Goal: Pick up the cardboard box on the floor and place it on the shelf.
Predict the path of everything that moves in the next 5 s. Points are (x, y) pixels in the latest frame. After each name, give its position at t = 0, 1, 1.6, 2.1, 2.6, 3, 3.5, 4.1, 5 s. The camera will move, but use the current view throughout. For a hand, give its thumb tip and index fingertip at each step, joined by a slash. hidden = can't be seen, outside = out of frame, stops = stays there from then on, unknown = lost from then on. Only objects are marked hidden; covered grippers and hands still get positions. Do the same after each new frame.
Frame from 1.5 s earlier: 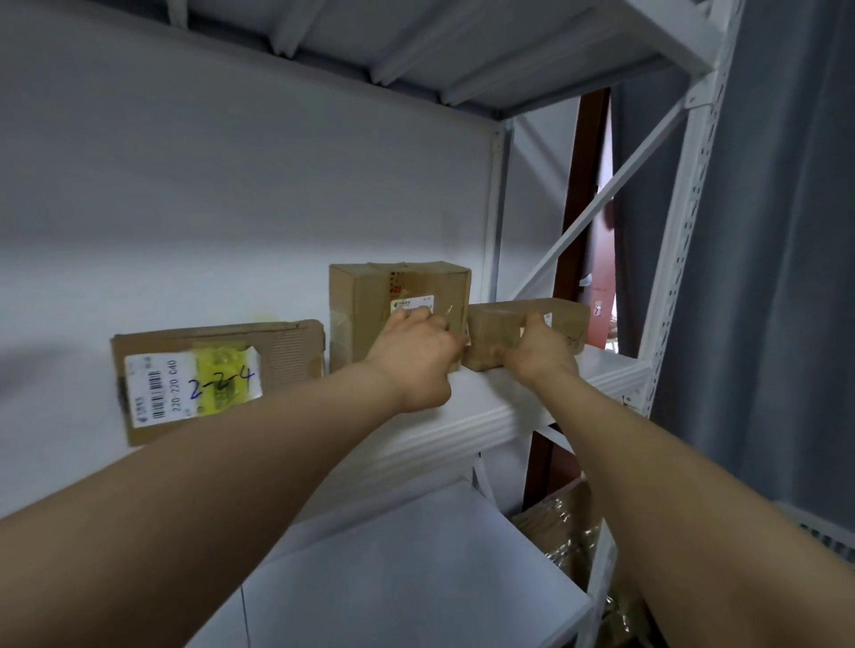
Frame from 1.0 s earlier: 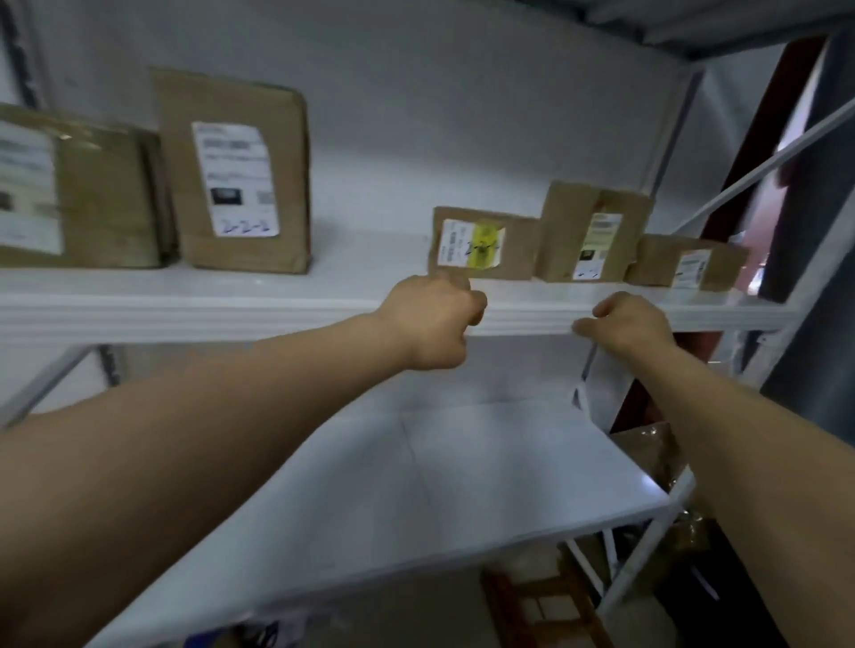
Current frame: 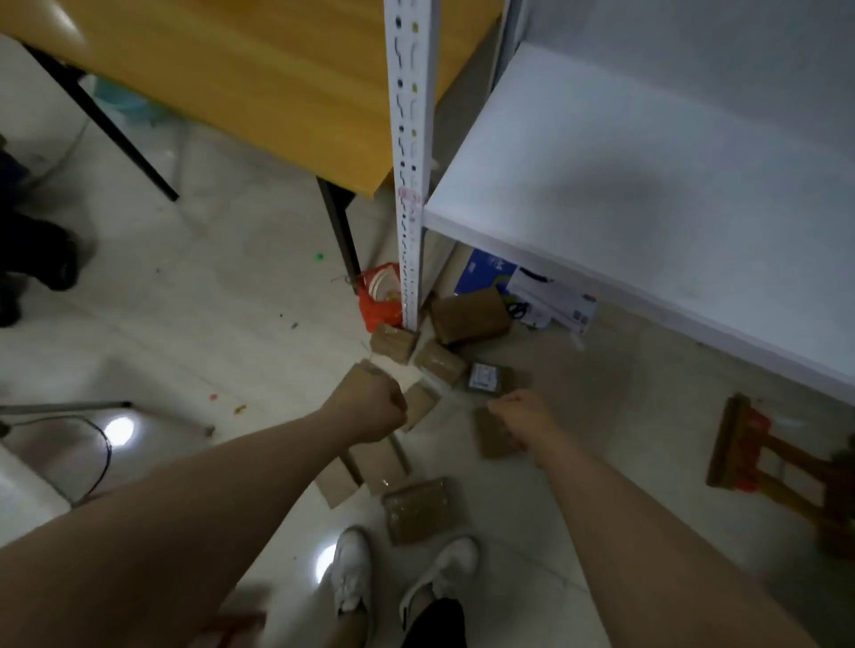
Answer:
flat taped cardboard box with yellow-white label, marked 2-3-2: (419, 510) (424, 510) (464, 424) (483, 241) outside outside outside (658, 130) (715, 236)
left hand: (402, 412)/(398, 410) (403, 483)/(397, 500) (425, 415)/(422, 426) (363, 293)/(401, 255) outside/(426, 12) unknown
right hand: (489, 408)/(494, 417) (440, 473)/(443, 485) (512, 420)/(514, 399) (601, 203)/(622, 218) unknown

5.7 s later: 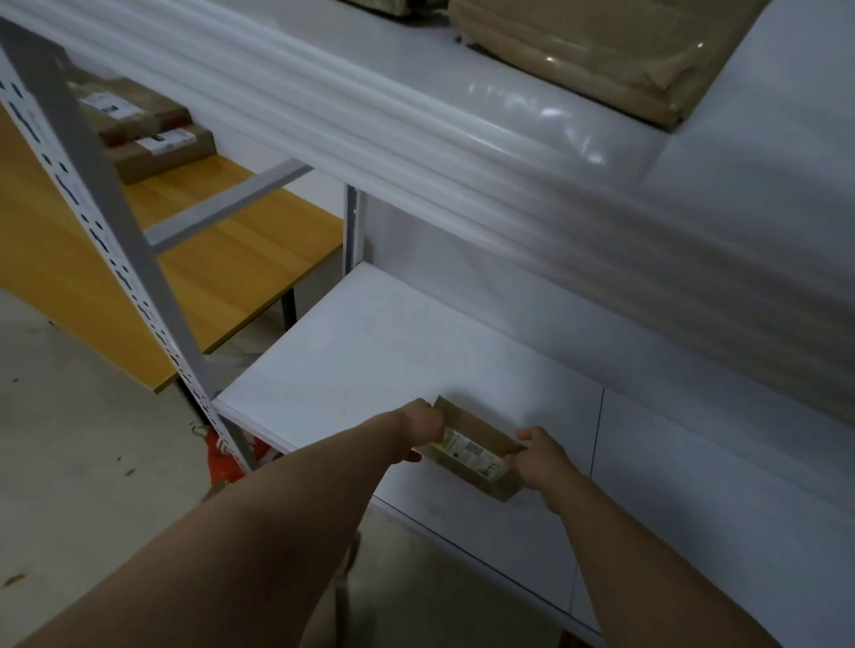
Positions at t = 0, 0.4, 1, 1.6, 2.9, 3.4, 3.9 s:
flat taped cardboard box with yellow-white label, marked 2-3-2: (470, 449) (472, 440) (479, 432) stops
small cardboard box marked 2-3-6: (210, 593) (210, 593) (210, 593) (210, 593) (189, 611) (52, 580) outside
left hand: (434, 432)/(438, 426) (430, 434)/(428, 418) (265, 460)/(275, 458) outside (149, 582)/(158, 616) outside/(7, 572) outside
right hand: (506, 458)/(516, 435) (502, 449)/(511, 426) (346, 450)/(365, 443) (152, 609)/(158, 604) (216, 569)/(220, 579) (66, 514)/(85, 515) outside

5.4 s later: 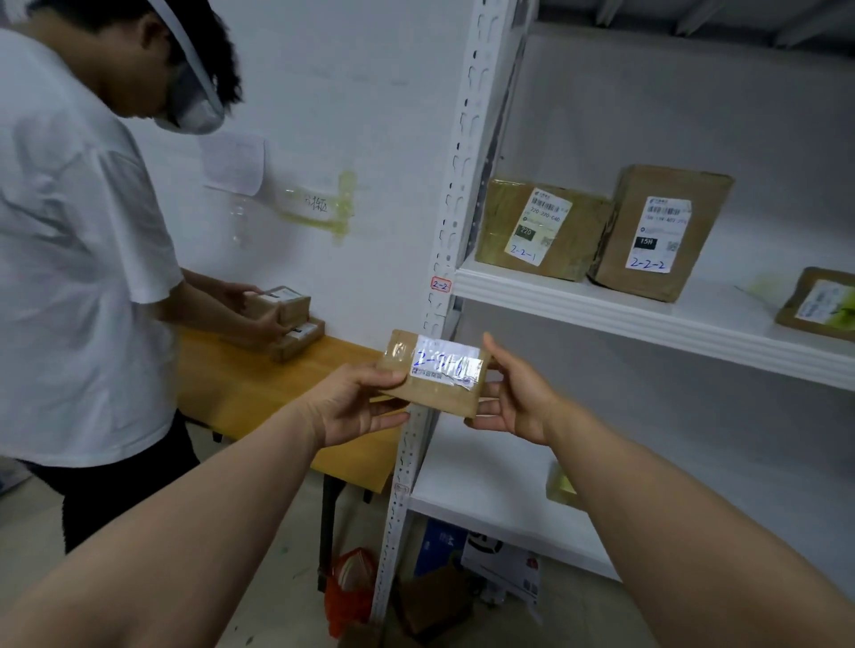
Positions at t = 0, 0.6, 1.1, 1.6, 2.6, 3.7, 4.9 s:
small cardboard box marked 2-3-6: (434, 373) (501, 404) (546, 433) (604, 475) (805, 559) outside hidden
left hand: (407, 383)/(418, 374) (481, 410)/(477, 415) (524, 433)/(519, 440) (592, 460)/(576, 476) (793, 540)/(777, 538) outside (458, 617)/(455, 622)
right hand: (479, 338)/(459, 367) (536, 382)/(531, 389) (591, 404)/(573, 424) (650, 439)/(626, 465) (840, 549)/(836, 548) outside (564, 608)/(562, 611)

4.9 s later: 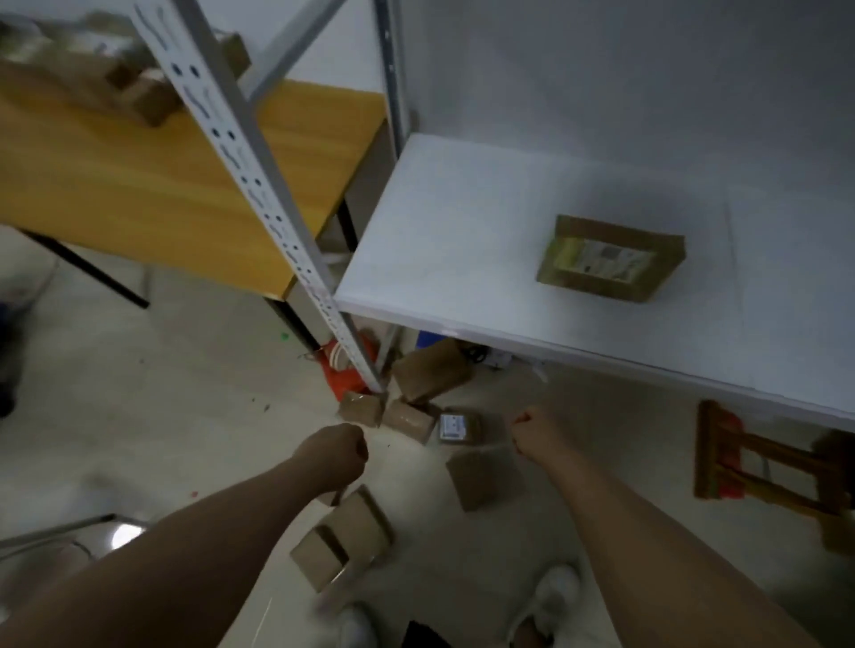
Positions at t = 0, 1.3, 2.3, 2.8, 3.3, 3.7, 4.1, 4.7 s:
cardboard box with large white label, marked 2-3-4: (472, 478) (453, 471) (403, 422) (420, 448) (425, 432) (466, 446) (494, 451) (690, 386)
left hand: (360, 453)/(361, 454) (431, 444)/(437, 464) (408, 444)/(413, 419) (410, 461)/(409, 417) (407, 445)/(408, 414) (448, 453)/(439, 411) (476, 445)/(462, 410) (645, 390)/(647, 347)
right hand: (517, 428)/(510, 435) (452, 437)/(452, 443) (434, 425)/(442, 398) (432, 428)/(440, 400) (452, 419)/(458, 406) (509, 442)/(509, 421) (533, 447)/(549, 433) (732, 386)/(752, 388)

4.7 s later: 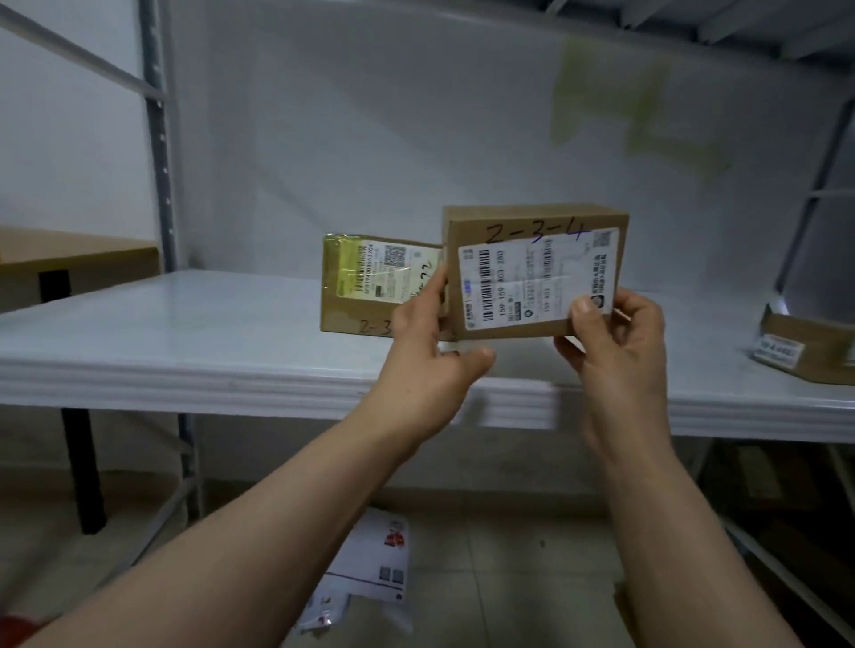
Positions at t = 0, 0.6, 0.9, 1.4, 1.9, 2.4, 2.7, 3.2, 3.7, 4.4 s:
cardboard box with large white label, marked 2-3-4: (532, 271) (618, 308) (646, 317) (649, 317) stops
left hand: (490, 345)/(459, 256) (592, 352)/(578, 317) (607, 371)/(597, 328) (605, 365)/(592, 329) (474, 421)/(474, 386) outside outside outside outside outside
right hand: (587, 300)/(607, 289) (651, 338)/(666, 325) (671, 344)/(688, 338) (681, 339)/(693, 333) (509, 374)/(512, 366) outside outside outside outside (105, 644)/(151, 567)

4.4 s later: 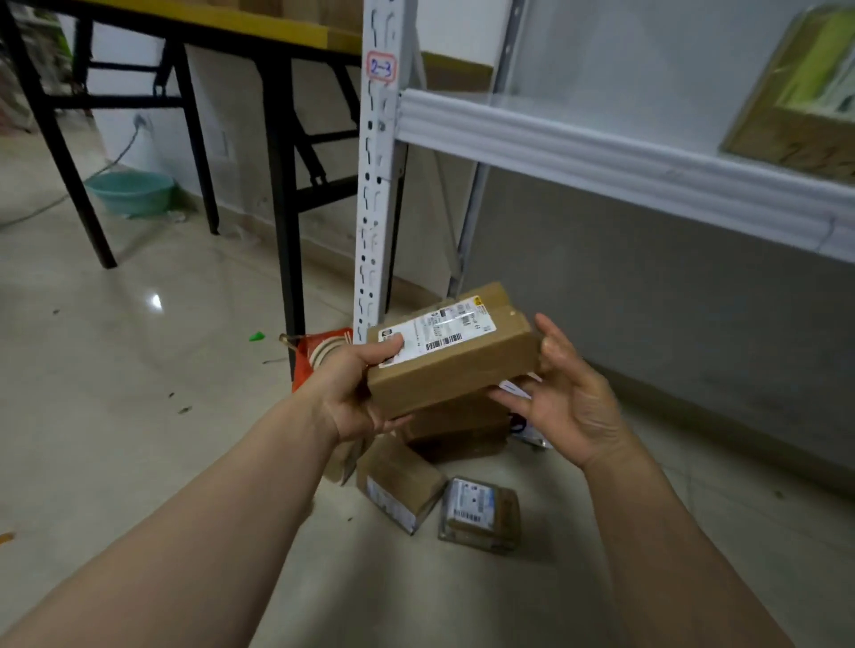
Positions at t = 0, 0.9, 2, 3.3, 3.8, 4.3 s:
long cardboard box with white label, marked 2-3-5: (452, 350) (496, 312) outside outside outside outside
left hand: (410, 348)/(415, 356) (443, 340)/(437, 273) outside outside outside outside
right hand: (535, 348)/(531, 320) (545, 335)/(565, 290) outside outside outside outside

